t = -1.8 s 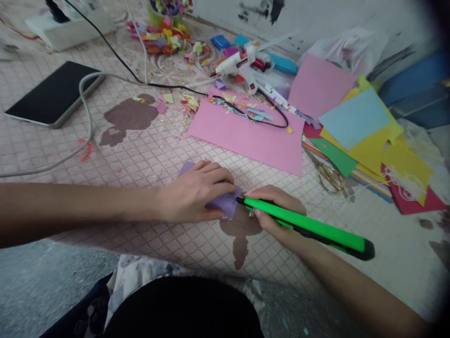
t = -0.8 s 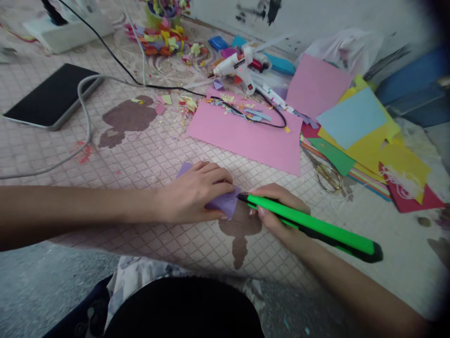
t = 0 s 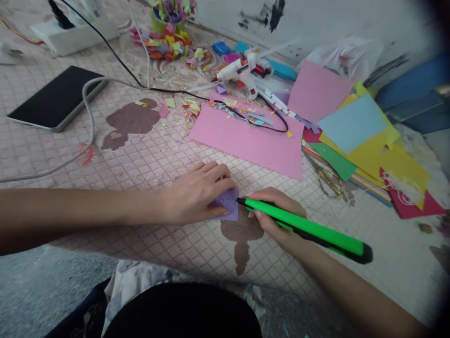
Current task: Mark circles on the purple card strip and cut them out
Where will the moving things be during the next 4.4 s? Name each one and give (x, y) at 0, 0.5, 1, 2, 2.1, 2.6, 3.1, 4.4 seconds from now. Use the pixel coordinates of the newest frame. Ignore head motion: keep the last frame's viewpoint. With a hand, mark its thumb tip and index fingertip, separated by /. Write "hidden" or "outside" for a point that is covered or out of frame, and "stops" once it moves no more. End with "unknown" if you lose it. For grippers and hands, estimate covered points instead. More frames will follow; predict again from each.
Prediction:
green and black utility knife: (303, 227) (302, 225) (302, 224) (301, 205) (299, 202) stops
left hand: (226, 210)/(233, 191) (226, 209)/(232, 191) (227, 210)/(233, 191) (225, 228)/(233, 229) (227, 228)/(234, 228) stops

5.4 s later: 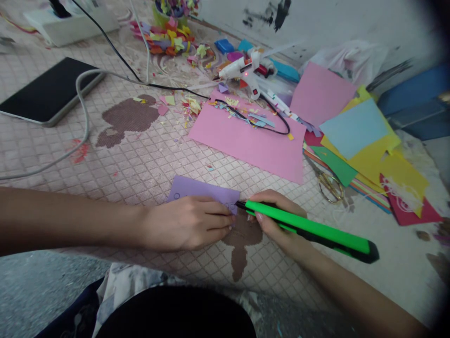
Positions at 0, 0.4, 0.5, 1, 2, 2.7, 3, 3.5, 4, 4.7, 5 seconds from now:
left hand: (225, 234)/(234, 231) (225, 234)/(234, 232) (225, 235)/(234, 232) (225, 234)/(234, 231) (225, 235)/(234, 232) (223, 238)/(234, 233) (224, 243)/(236, 232) (225, 243)/(236, 232) (223, 240)/(237, 233) stops

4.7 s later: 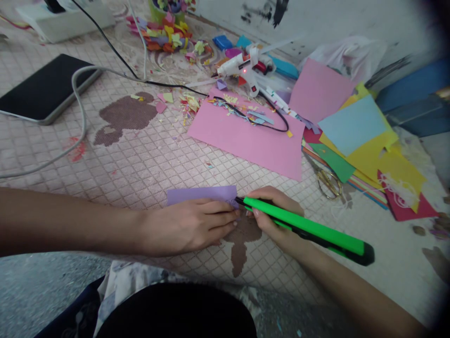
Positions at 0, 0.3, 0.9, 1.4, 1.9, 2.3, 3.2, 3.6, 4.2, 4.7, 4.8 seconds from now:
green and black utility knife: (303, 226) (302, 228) (303, 222) (301, 221) (303, 220) (302, 222) (303, 223) (309, 217) (309, 217) (307, 221) (306, 221)
left hand: (224, 238)/(236, 228) (222, 236)/(236, 228) (223, 235)/(235, 228) (223, 235)/(236, 229) (223, 236)/(236, 230) (224, 235)/(236, 228) (223, 235)/(237, 229) (223, 235)/(238, 227) (217, 233)/(234, 240) (220, 232)/(242, 235) (220, 232)/(241, 234)
right hand: (254, 209)/(248, 200) (252, 208)/(245, 201) (255, 207)/(249, 200) (254, 207)/(247, 199) (255, 207)/(249, 199) (254, 207)/(247, 201) (254, 207)/(247, 200) (259, 204)/(254, 195) (261, 203)/(256, 193) (257, 205)/(252, 195) (257, 206)/(252, 195)

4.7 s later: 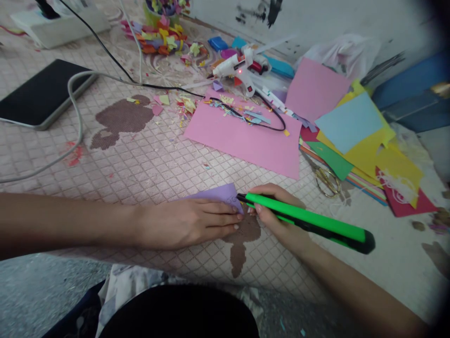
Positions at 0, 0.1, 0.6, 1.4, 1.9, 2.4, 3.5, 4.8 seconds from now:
green and black utility knife: (304, 220) (304, 220) (303, 219) (307, 218) (304, 219) (303, 219) (303, 216) (309, 195)
purple card strip: (205, 207) (205, 207) (205, 207) (212, 210) (212, 209) (212, 209) (211, 210) (209, 215)
left hand: (218, 233)/(241, 235) (218, 233)/(240, 235) (219, 232)/(241, 237) (225, 230)/(231, 226) (221, 228)/(234, 226) (221, 228)/(235, 226) (222, 228)/(234, 225) (217, 231)/(237, 192)
right hand: (255, 205)/(250, 195) (255, 205)/(249, 195) (253, 204)/(246, 195) (257, 202)/(252, 192) (256, 203)/(249, 194) (255, 203)/(249, 193) (256, 200)/(250, 191) (271, 185)/(268, 178)

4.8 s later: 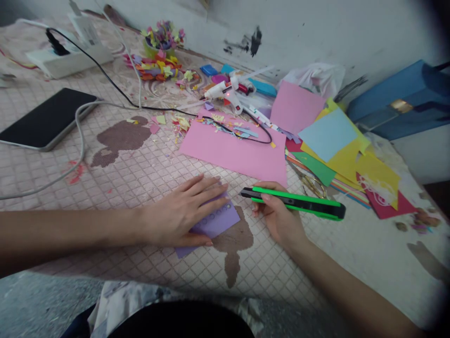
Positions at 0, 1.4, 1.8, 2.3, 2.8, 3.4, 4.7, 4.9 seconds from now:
green and black utility knife: (292, 202) (292, 195) (290, 199) (289, 206) (290, 224) (288, 227) stops
purple card strip: (204, 225) (203, 219) (207, 214) (208, 217) stops
left hand: (212, 240)/(230, 202) (211, 206)/(222, 191) (210, 199)/(224, 191) (210, 256)/(224, 256) (212, 248)/(220, 249) (211, 254)/(226, 245) stops
right hand: (260, 194)/(257, 187) (264, 193)/(259, 187) (257, 199)/(249, 194) (252, 202)/(246, 191) (247, 215)/(242, 203) (245, 215)/(238, 202) stops

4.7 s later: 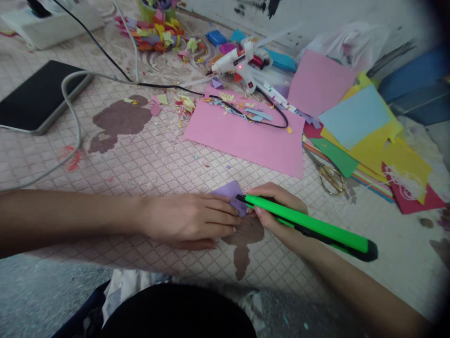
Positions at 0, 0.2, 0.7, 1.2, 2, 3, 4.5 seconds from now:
green and black utility knife: (306, 223) (306, 224) (309, 221) (307, 223) (306, 224) (307, 224) (315, 226)
left hand: (220, 247)/(238, 238) (220, 247)/(238, 238) (220, 247)/(239, 238) (221, 246)/(240, 238) (221, 247)/(239, 238) (221, 247)/(239, 236) (210, 241)/(247, 241)
right hand: (255, 207)/(248, 197) (255, 206)/(248, 197) (257, 206)/(250, 196) (256, 206)/(249, 197) (255, 207)/(249, 196) (256, 207)/(249, 197) (260, 206)/(257, 191)

